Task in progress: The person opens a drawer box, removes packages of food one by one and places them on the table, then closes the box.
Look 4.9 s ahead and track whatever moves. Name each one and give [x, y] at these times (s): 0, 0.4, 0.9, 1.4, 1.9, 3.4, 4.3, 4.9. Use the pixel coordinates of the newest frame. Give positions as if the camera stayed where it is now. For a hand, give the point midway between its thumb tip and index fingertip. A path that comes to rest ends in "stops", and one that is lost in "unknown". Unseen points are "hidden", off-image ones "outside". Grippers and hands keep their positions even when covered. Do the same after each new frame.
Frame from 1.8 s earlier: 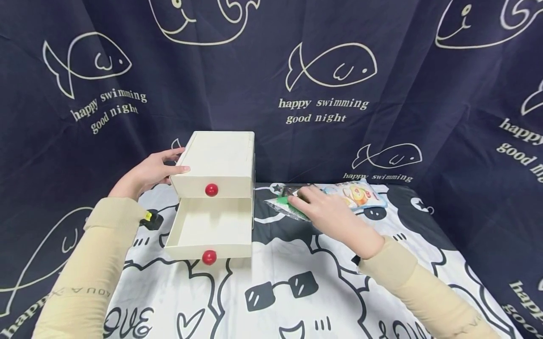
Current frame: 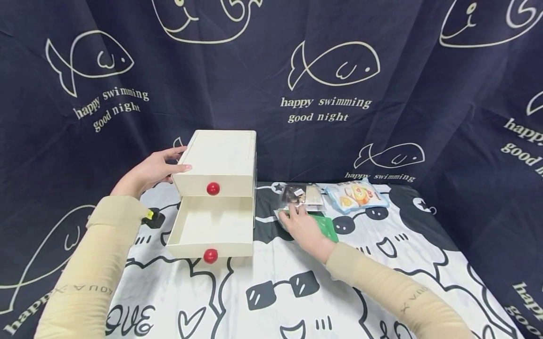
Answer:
right hand: [294, 217] [294, 221] [293, 226] [293, 229] [293, 236] [256, 232] [223, 258] [216, 260]

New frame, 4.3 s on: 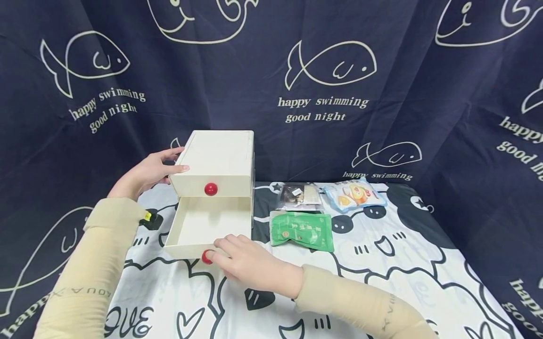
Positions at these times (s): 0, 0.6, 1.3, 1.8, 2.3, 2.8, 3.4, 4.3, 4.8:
cream drawer with red knob: [211, 227] [211, 227] [211, 227] [211, 225] [212, 220] [213, 213] [214, 208] stops
right hand: [221, 259] [214, 260] [209, 258] [211, 253] [212, 243] [214, 231] [216, 222] [218, 211] [219, 213]

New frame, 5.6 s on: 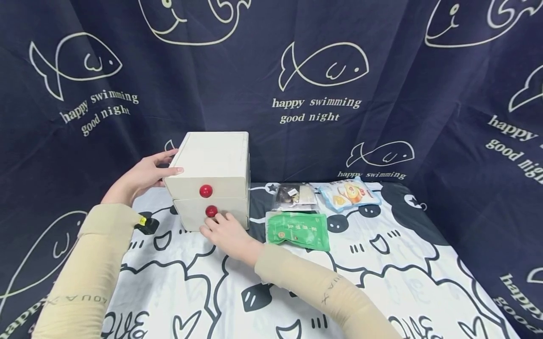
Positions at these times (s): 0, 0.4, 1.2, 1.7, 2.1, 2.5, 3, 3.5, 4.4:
cream drawer with red knob: [200, 223] [200, 223] [202, 223] [202, 223] [211, 227] [211, 230] [210, 236] [209, 238] [209, 243]
right hand: [213, 231] [213, 229] [214, 230] [213, 230] [212, 238] [210, 244] [208, 253] [206, 259] [206, 268]

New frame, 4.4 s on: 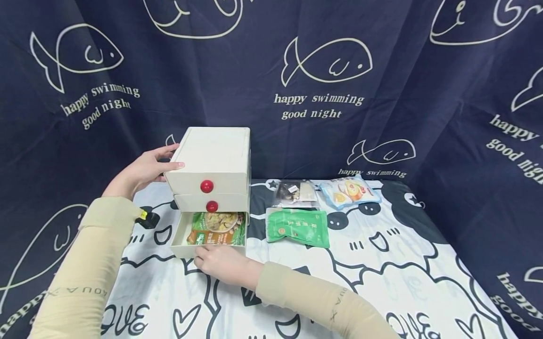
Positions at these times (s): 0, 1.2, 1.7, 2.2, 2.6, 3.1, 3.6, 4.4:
green and orange soup packet: [217, 229] [217, 229] [204, 228] stops
right hand: [207, 263] [212, 237] [215, 239] [215, 239] stops

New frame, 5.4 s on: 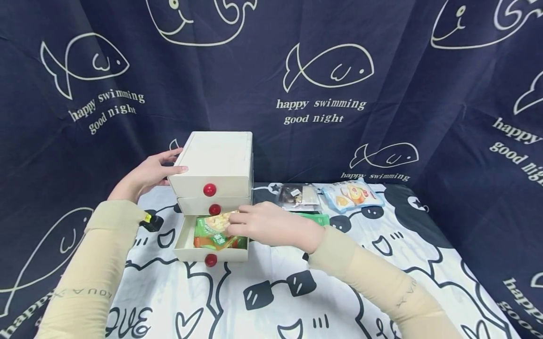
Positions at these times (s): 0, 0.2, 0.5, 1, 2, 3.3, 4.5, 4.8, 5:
green and orange soup packet: [221, 230] [232, 227] [251, 222] [279, 216] [332, 204] [360, 212] [360, 225] stops
right hand: [240, 232] [250, 228] [265, 224] [294, 216] [350, 210] [378, 224] [378, 236] [378, 241] [375, 243]

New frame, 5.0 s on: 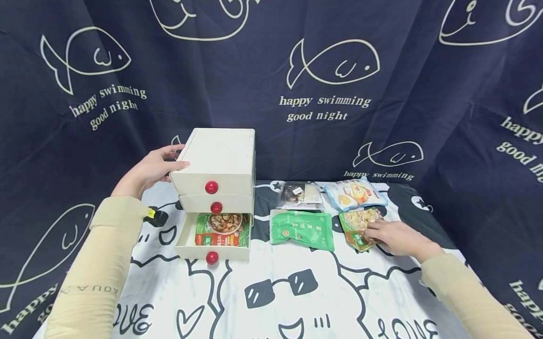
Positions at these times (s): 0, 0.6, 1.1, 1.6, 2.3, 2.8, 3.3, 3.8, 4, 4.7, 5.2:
green and orange soup packet: [362, 229] [362, 229] [362, 233] [378, 236] stops
right hand: [378, 243] [376, 242] [357, 232] [343, 224] [318, 214] [300, 212] [282, 212] [270, 215] [266, 216] [252, 222] [241, 226]

